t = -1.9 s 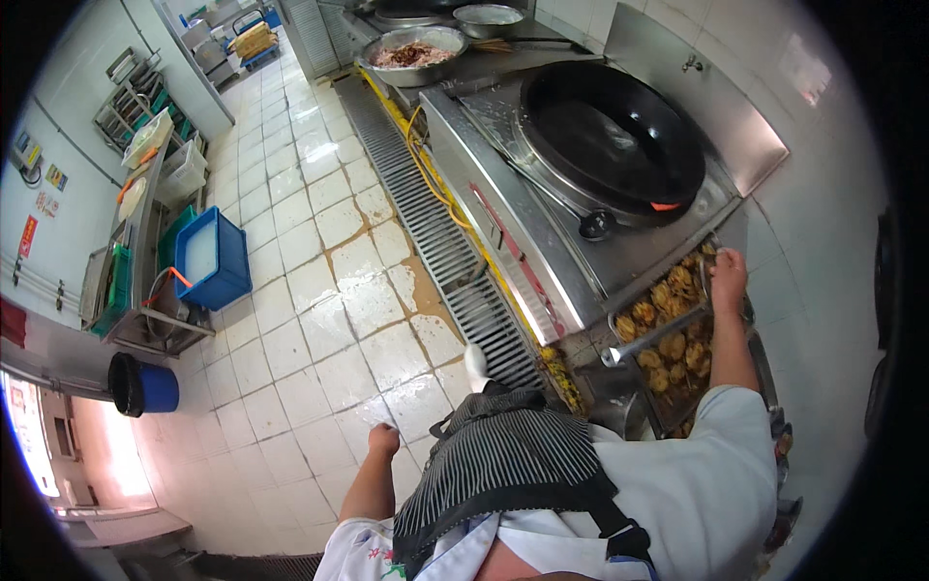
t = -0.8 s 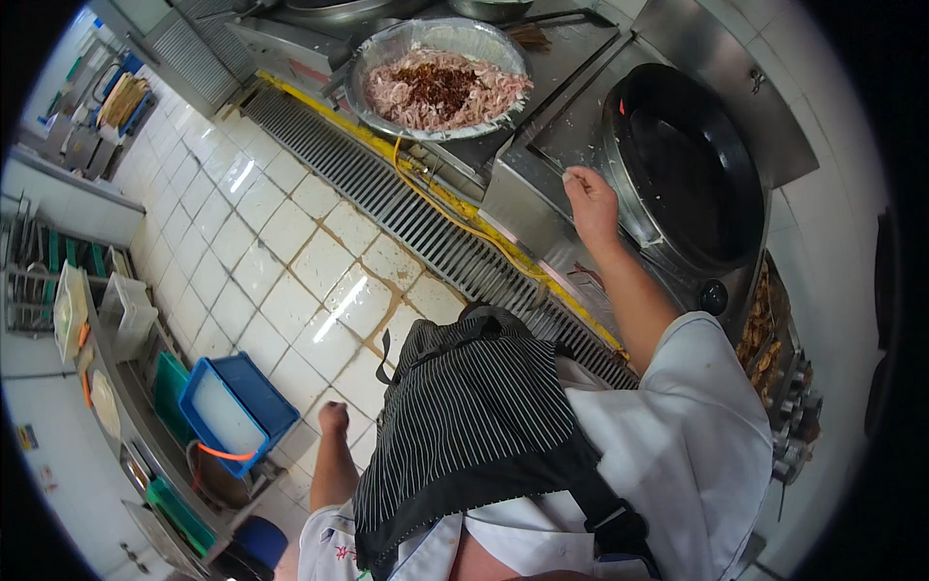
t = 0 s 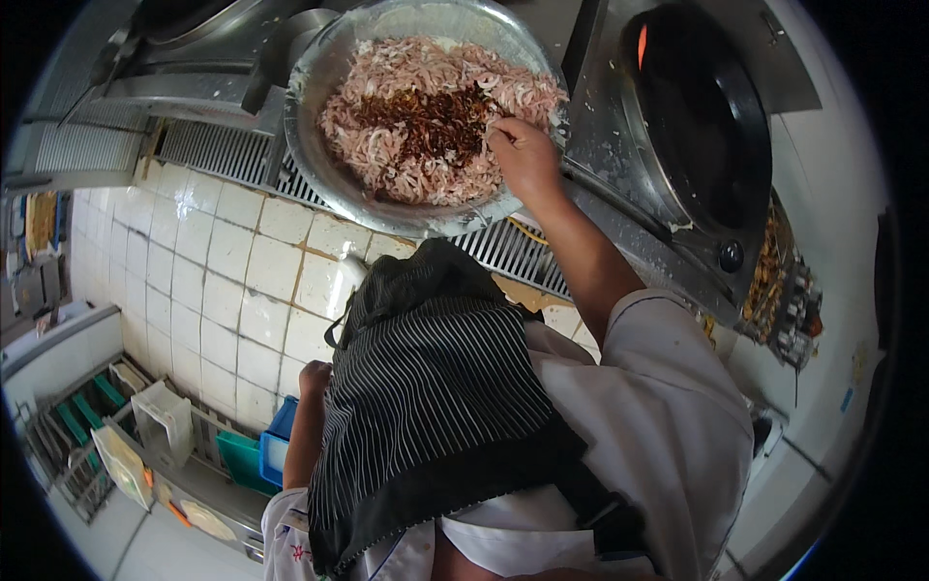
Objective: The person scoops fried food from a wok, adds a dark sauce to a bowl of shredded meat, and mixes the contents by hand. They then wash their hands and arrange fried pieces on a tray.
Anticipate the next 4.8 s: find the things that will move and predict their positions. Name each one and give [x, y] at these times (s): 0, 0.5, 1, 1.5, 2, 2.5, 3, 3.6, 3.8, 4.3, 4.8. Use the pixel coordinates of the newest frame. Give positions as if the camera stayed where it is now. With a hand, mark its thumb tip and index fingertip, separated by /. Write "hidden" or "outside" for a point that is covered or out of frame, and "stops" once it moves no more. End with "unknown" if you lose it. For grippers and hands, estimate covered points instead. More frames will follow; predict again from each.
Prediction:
left hand: [328, 365]/[328, 367] [268, 295]/[265, 297] [263, 285]/[258, 288] [270, 293]/[270, 291] [270, 291]/[268, 292] [276, 289]/[272, 291] [276, 288]/[272, 289] [274, 286]/[272, 285] [273, 292]/[271, 289] [272, 295]/[268, 295] [279, 294]/[277, 297]
right hand: [493, 133]/[494, 125] [469, 125]/[481, 121] [470, 124]/[482, 124] [479, 126]/[485, 125] [470, 126]/[478, 126] [468, 127]/[477, 131] [491, 140]/[496, 140] [345, 172]/[361, 142] [368, 183]/[368, 160] [334, 164]/[340, 140] [419, 177]/[421, 150]

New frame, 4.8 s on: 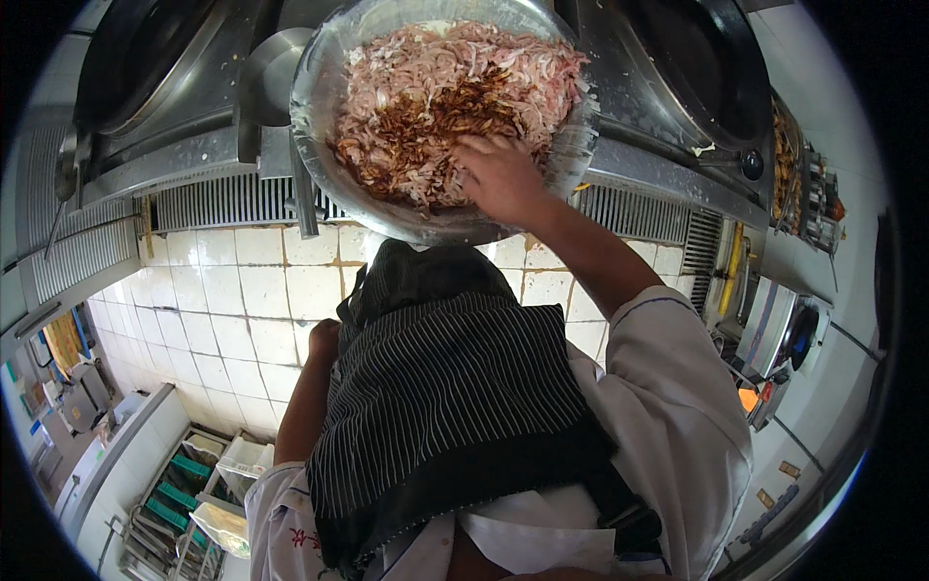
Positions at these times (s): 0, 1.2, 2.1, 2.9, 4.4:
left hand: [344, 326]/[341, 328] [345, 332]/[342, 333] [322, 214]/[318, 195] [392, 112]/[396, 103] [413, 52]/[423, 84]
right hand: [466, 178]/[457, 149] [445, 121]/[444, 110] [452, 92]/[449, 95] [497, 49]/[482, 48] [507, 62]/[472, 71]

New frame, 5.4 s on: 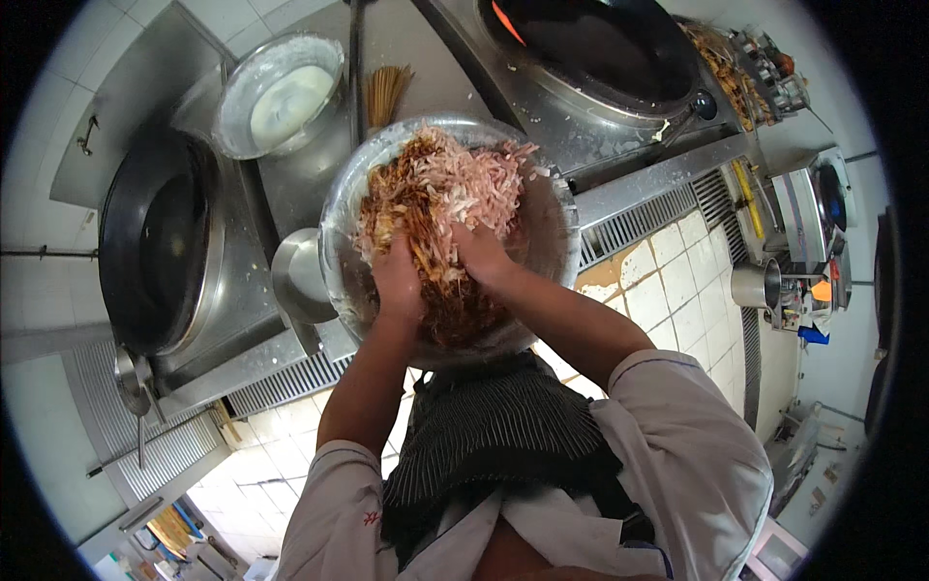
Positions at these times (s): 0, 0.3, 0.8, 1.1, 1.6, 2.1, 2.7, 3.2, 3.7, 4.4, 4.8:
shredded raw meat with dark sauce: [443, 225] [438, 226] [456, 227] [454, 242] [444, 240] [444, 239] [444, 236] [449, 236] [431, 243] [441, 244] [452, 239]
left hand: [400, 230]/[406, 239] [375, 212]/[361, 221] [435, 201]/[435, 189] [407, 245]/[396, 234] [398, 206]/[419, 217] [385, 264]/[382, 259] [389, 207]/[404, 208] [407, 237]/[420, 250] [368, 242]/[390, 227] [408, 247]/[428, 243] [405, 191]/[397, 200]
right hand: [452, 220]/[461, 229] [476, 172]/[486, 185] [484, 192]/[464, 202] [511, 207]/[512, 198] [458, 191]/[456, 205] [454, 163]/[467, 157] [445, 189]/[450, 203] [484, 198]/[491, 215] [381, 187]/[402, 191] [444, 191]/[435, 216] [480, 177]/[474, 195]

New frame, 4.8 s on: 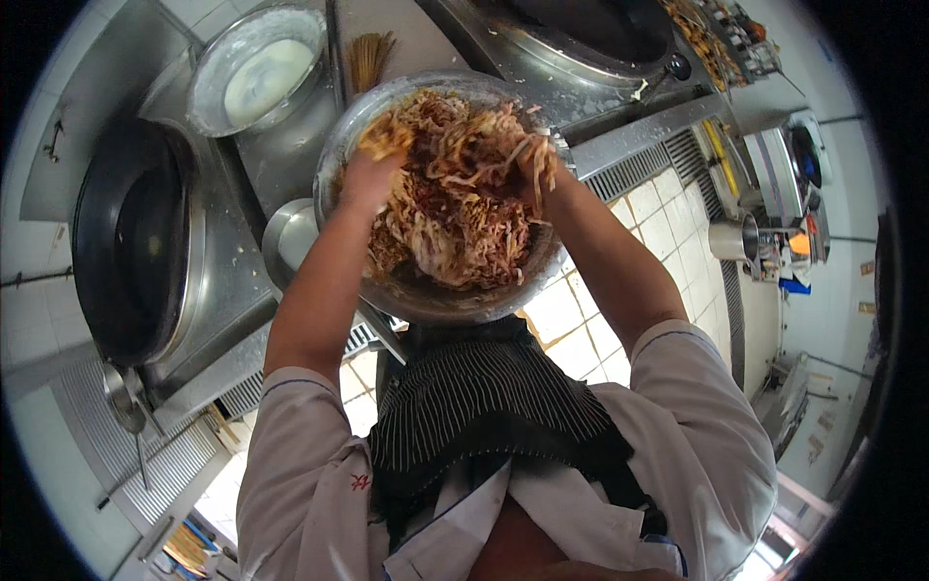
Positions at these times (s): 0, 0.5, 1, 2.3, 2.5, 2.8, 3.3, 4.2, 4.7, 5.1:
shredded raw meat with dark sauce: [453, 196] [413, 189] [389, 179] [429, 199] [427, 204] [425, 203] [435, 180] [427, 180] [433, 184] [435, 183]
left hand: [401, 152]/[389, 163] [393, 155]/[394, 170] [399, 155]/[389, 167] [389, 237]/[387, 239] [387, 218]/[399, 229] [402, 196]/[414, 202] [385, 126]/[377, 128] [421, 153]/[408, 150] [445, 138]/[433, 133] [448, 155]/[435, 150]
right hand: [483, 130]/[472, 151] [423, 169]/[419, 179] [404, 116]/[397, 127] [432, 136]/[437, 134] [437, 154]/[439, 166] [430, 172]/[423, 193] [468, 143]/[458, 171] [445, 190]/[451, 180] [439, 185]/[452, 175] [439, 184]/[458, 175]

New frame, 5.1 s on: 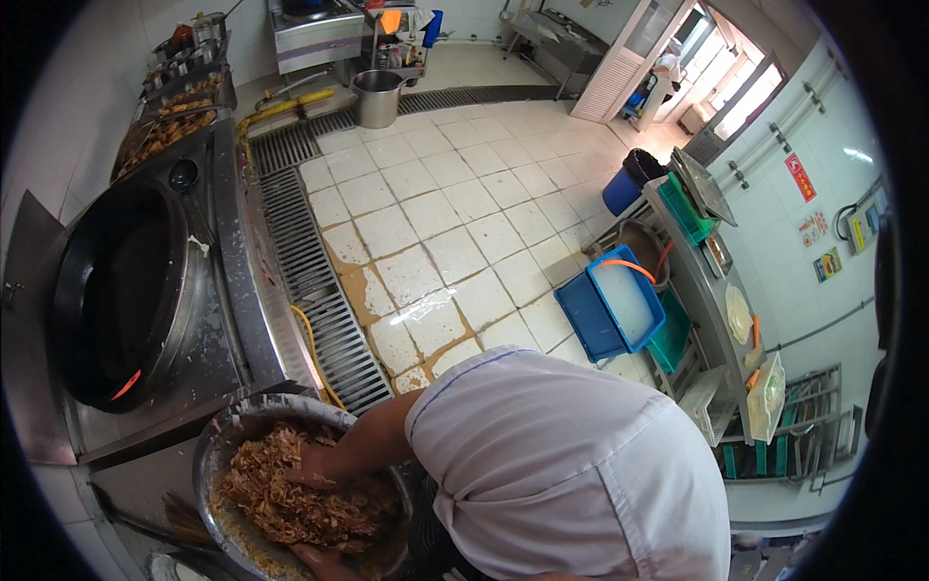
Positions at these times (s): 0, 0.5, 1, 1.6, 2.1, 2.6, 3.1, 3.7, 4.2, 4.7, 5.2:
shredded raw meat with dark sauce: [302, 491] [299, 492] [298, 494] [296, 508] [303, 495] [291, 522] [302, 499] [316, 511] [307, 510] [303, 494] [312, 506]
left hand: [275, 483]/[271, 485] [289, 490]/[288, 491] [282, 522]/[285, 508] [335, 546]/[335, 529] [323, 531]/[327, 508] [290, 563]/[272, 551] [347, 525]/[337, 531] [285, 553]/[272, 556] [230, 480]/[236, 479] [262, 482]/[261, 470] [369, 532]/[342, 535]
right hand: [302, 488]/[293, 464] [283, 470]/[295, 450] [271, 478]/[289, 484] [252, 520]/[252, 504] [253, 486]/[276, 480] [276, 506]/[267, 494] [277, 439]/[264, 420] [258, 496]/[251, 485] [247, 462]/[256, 458] [256, 464]/[267, 481] [350, 530]/[320, 515]

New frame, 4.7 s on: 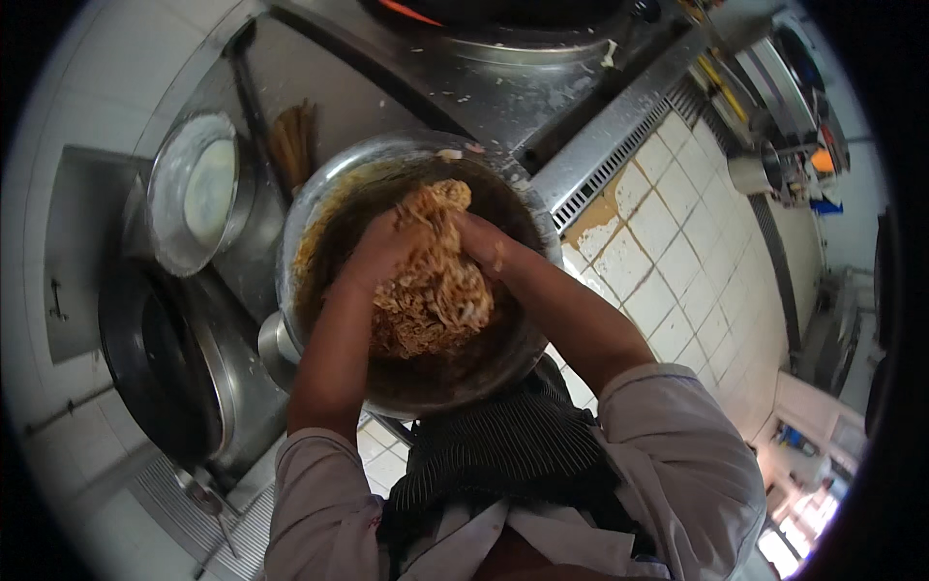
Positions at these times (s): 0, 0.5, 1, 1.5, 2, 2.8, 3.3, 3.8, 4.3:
shredded raw meat with dark sauce: [428, 276] [410, 284] [415, 276] [423, 279] [416, 266] [409, 270] [428, 264] [447, 248] [432, 274]
left hand: [423, 226]/[429, 214] [404, 356]/[385, 326] [339, 245]/[349, 241] [358, 248]/[363, 237] [369, 291]/[383, 289] [408, 328]/[388, 299] [364, 263]/[379, 261] [404, 240]/[419, 233] [372, 295]/[385, 295]
right hand: [442, 211]/[418, 225] [399, 336]/[400, 295] [388, 188]/[395, 179] [434, 220]/[416, 231] [441, 235]/[444, 243] [471, 306]/[448, 259] [409, 193]/[417, 187] [434, 267]/[433, 236] [383, 217]/[402, 194]

